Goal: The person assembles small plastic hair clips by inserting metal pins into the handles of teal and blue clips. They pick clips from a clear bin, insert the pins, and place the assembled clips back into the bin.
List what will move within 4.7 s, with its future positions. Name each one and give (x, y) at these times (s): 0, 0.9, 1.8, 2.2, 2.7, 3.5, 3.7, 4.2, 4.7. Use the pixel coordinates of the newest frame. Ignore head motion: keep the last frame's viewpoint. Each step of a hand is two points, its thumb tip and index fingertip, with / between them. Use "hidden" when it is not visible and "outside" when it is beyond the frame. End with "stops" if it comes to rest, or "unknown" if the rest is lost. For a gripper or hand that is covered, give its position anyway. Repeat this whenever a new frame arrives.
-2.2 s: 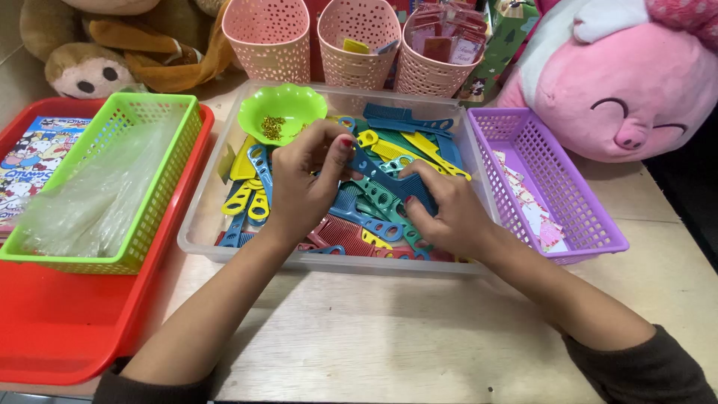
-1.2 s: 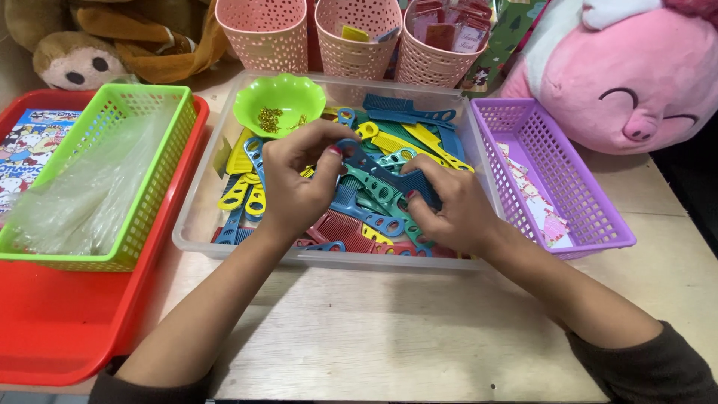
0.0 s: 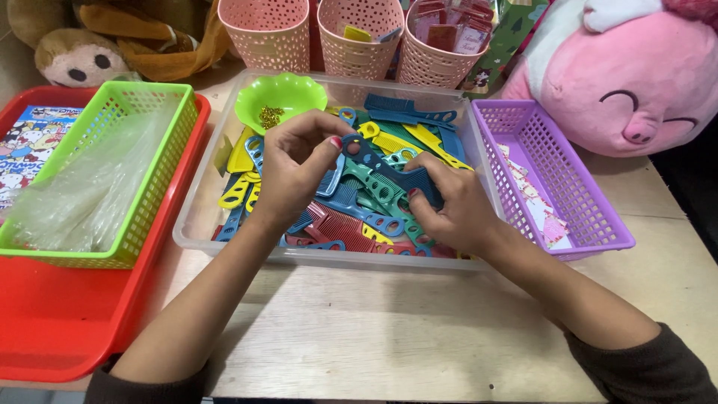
left hand: (340, 143)/(356, 134) (342, 137)/(362, 142) (328, 159)/(357, 142) (333, 161)/(362, 144) (334, 164)/(364, 147) (342, 153)/(359, 140) (341, 155)/(358, 146) (339, 160)/(362, 155) (337, 159)/(365, 156)

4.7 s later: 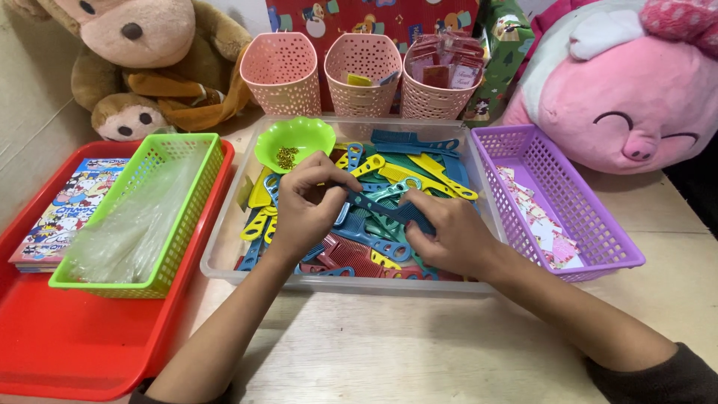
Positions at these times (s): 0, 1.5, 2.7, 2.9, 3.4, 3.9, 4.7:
dark teal plastic comb: (394, 213) (401, 204) (396, 190) (397, 188) (403, 191) (403, 196) (411, 203)
left hand: (339, 190)/(362, 186) (348, 180)/(361, 169) (396, 219)/(405, 191) (398, 222)/(406, 192) (408, 227)/(416, 201) stops
right hand: (410, 223)/(402, 208) (420, 216)/(409, 198) (393, 231)/(397, 219) (395, 230)/(396, 221) (402, 235)/(405, 233) (402, 227)/(402, 233) (400, 239)/(423, 240)

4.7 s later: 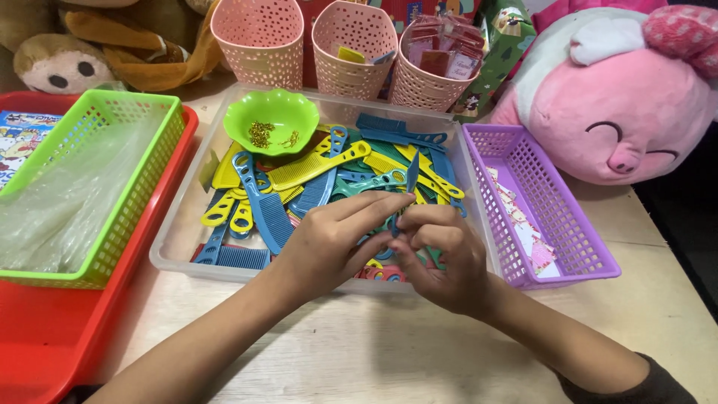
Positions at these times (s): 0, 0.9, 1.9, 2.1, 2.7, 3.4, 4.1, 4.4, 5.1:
dark teal plastic comb: (406, 201) (397, 208) (402, 200) (401, 200) (395, 201) (403, 200) (394, 211) (392, 213) (393, 220)
left hand: (399, 234)/(414, 200) (393, 235)/(408, 201) (394, 239)/(407, 205) (395, 239)/(407, 206) (391, 238)/(406, 205) (395, 235)/(411, 204) (364, 192)/(391, 177) (354, 190)/(393, 178) (359, 196)/(393, 195)
right hand: (390, 241)/(416, 243) (391, 238)/(413, 239) (391, 241)/(398, 240) (391, 242)/(396, 241) (390, 241)/(393, 240) (393, 241)/(396, 239) (386, 227)/(381, 196) (386, 226)/(381, 208) (387, 231)/(387, 213)

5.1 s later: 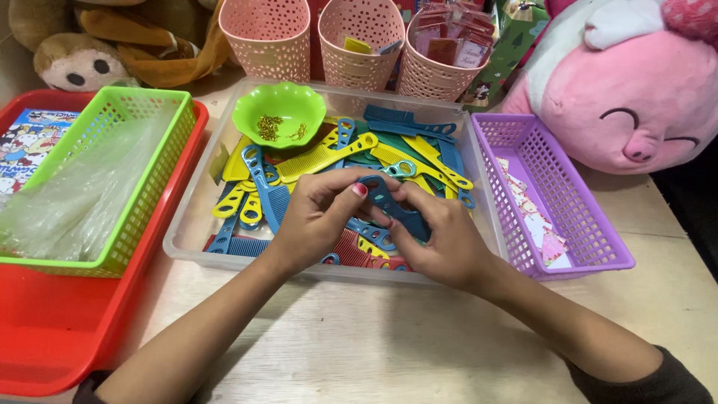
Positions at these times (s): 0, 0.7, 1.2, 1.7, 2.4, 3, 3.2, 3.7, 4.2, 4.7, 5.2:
left hand: (364, 187)/(398, 186) (350, 180)/(367, 163) (351, 180)/(367, 172) (351, 183)/(366, 178) (350, 184)/(365, 178) (350, 188)/(365, 183) (350, 186)/(366, 181) (353, 185)/(365, 181) (346, 186)/(354, 187) (356, 184)/(367, 168) (354, 179)/(368, 171)
right hand: (393, 222)/(393, 204) (391, 217)/(390, 210) (388, 221)/(389, 214) (384, 222)/(389, 214) (385, 226)/(389, 218) (386, 227)/(388, 217) (387, 226)/(388, 218) (390, 223)/(390, 220) (387, 228)/(386, 218) (391, 219)/(393, 216) (390, 219)/(395, 220)

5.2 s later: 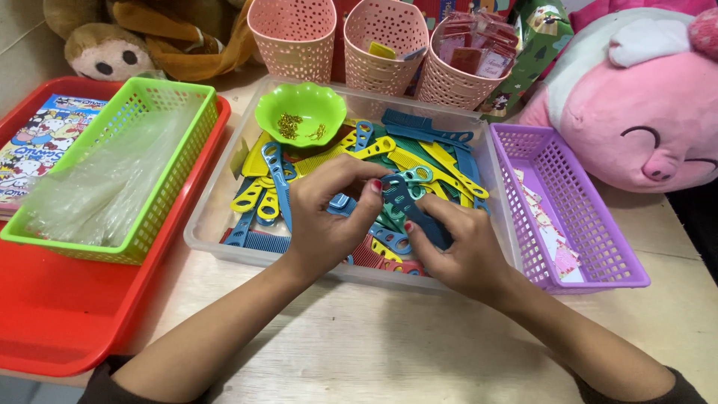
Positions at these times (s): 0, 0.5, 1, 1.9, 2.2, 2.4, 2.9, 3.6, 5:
dark teal plastic comb: (416, 214) (419, 210) (416, 202) (409, 207) (406, 210) (433, 195) (419, 211) (412, 217) (416, 208)
left hand: (379, 180)/(393, 173) (379, 178)/(393, 168) (377, 168)/(384, 162) (374, 155)/(374, 163) (368, 173)/(364, 171) (382, 186)/(383, 190) (387, 194)/(406, 181) (367, 177)/(396, 199) (399, 209)/(403, 207)
right hand: (408, 222)/(413, 224) (413, 214)/(417, 223) (412, 219)/(419, 215) (409, 228)/(413, 218) (409, 226)/(406, 217) (425, 210)/(425, 209) (409, 219)/(411, 219) (402, 225)/(406, 222) (429, 209)/(420, 192)

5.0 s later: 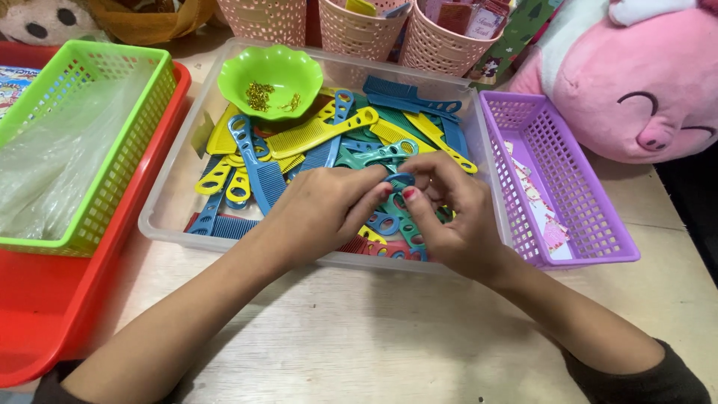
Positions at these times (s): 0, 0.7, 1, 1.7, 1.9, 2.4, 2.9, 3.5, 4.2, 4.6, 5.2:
dark teal plastic comb: (398, 186) (408, 208) (411, 209) (406, 199) (408, 203) (405, 199) (407, 202) (409, 206) (407, 203) (410, 203) (413, 210)
left hand: (380, 188)/(384, 186) (396, 213)/(397, 205) (395, 212)/(399, 207) (390, 203)/(399, 194) (393, 207)/(399, 198) (388, 200)/(397, 195) (394, 206)/(393, 201) (392, 208)/(400, 200) (391, 207)/(392, 208) (398, 211)/(393, 210) (401, 219)/(396, 217)
right hand: (412, 187)/(403, 169) (422, 207)/(417, 216) (427, 212)/(420, 218) (420, 198)/(410, 202) (422, 199)/(416, 206) (424, 204)/(411, 203) (416, 206)/(410, 203) (426, 208)/(412, 208) (416, 210)/(409, 205) (424, 200)/(413, 200) (423, 212)/(416, 219)

